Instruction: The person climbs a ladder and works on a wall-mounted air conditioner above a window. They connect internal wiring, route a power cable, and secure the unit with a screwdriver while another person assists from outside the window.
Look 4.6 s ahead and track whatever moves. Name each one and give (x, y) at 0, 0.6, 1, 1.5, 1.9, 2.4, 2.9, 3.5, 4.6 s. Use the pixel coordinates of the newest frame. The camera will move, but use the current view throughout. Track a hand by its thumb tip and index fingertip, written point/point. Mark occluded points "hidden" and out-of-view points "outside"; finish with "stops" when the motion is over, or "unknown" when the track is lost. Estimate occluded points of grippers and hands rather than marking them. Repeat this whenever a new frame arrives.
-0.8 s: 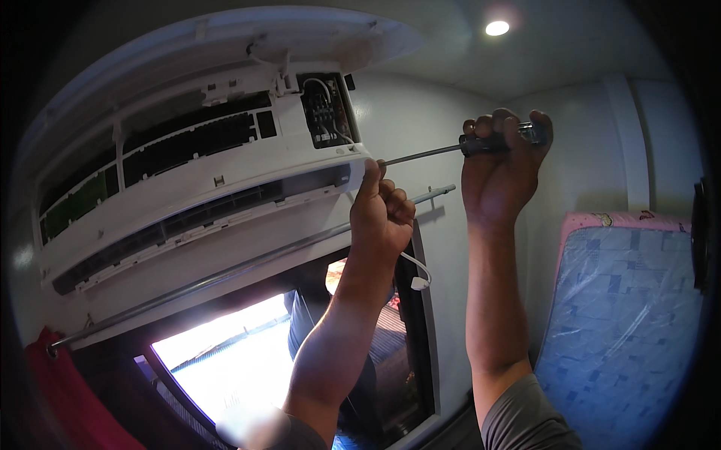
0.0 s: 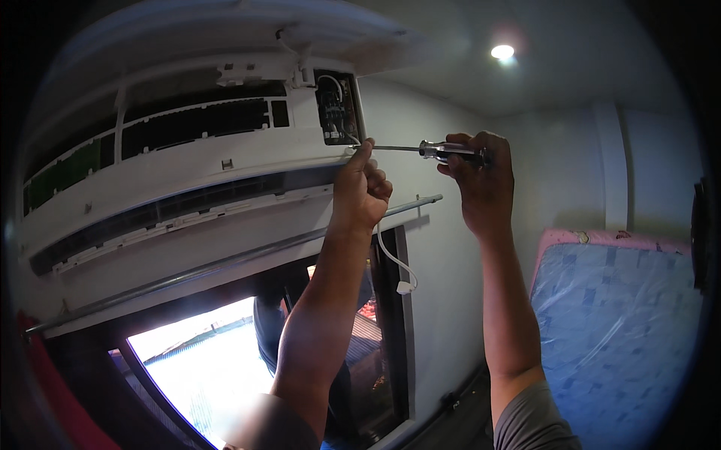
screwdriver with clear and black handle: (428, 150) (413, 135) (415, 134) (416, 138) (420, 136) (414, 136) (411, 136) (414, 131) (410, 138)
left hand: (367, 140)/(370, 142) (380, 139)/(390, 139) (383, 133)/(395, 136) (383, 132)/(399, 137) (379, 131)/(400, 135) (374, 130)/(396, 138) (369, 132)/(387, 140) (364, 130)/(381, 142) (359, 131)/(379, 146)
right hand: (451, 156)/(470, 140) (443, 137)/(445, 116) (445, 135)/(453, 117) (443, 143)/(450, 118) (452, 130)/(457, 123) (458, 130)/(441, 111) (431, 142)/(438, 119) (438, 121)/(448, 117) (450, 137)/(430, 113)

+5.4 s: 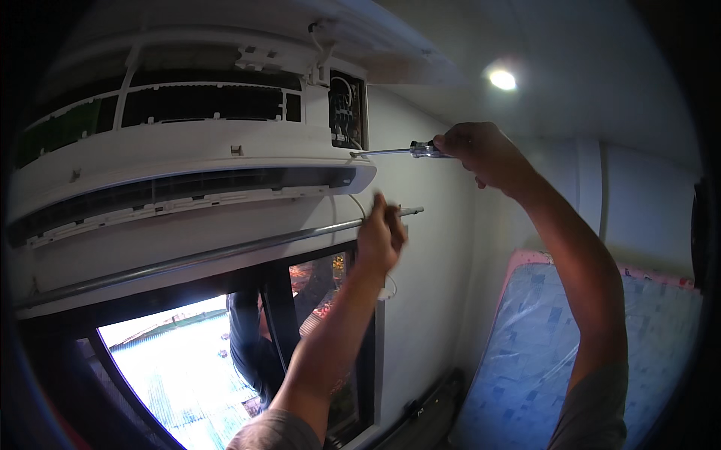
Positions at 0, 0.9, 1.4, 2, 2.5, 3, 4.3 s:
screwdriver with clear and black handle: (417, 150) (413, 156) (417, 157) (415, 150) (391, 115) (25, 211) hidden
left hand: (374, 194)/(390, 213) (377, 428)/(381, 433) (370, 437)/(375, 438) (344, 398)/(349, 400) (113, 307)/(126, 301) unknown
right hand: (438, 148)/(447, 148) (441, 162)/(442, 146) (439, 158)/(447, 153) (435, 146)/(447, 146) (442, 117)/(433, 112) (24, 205)/(44, 166) unknown

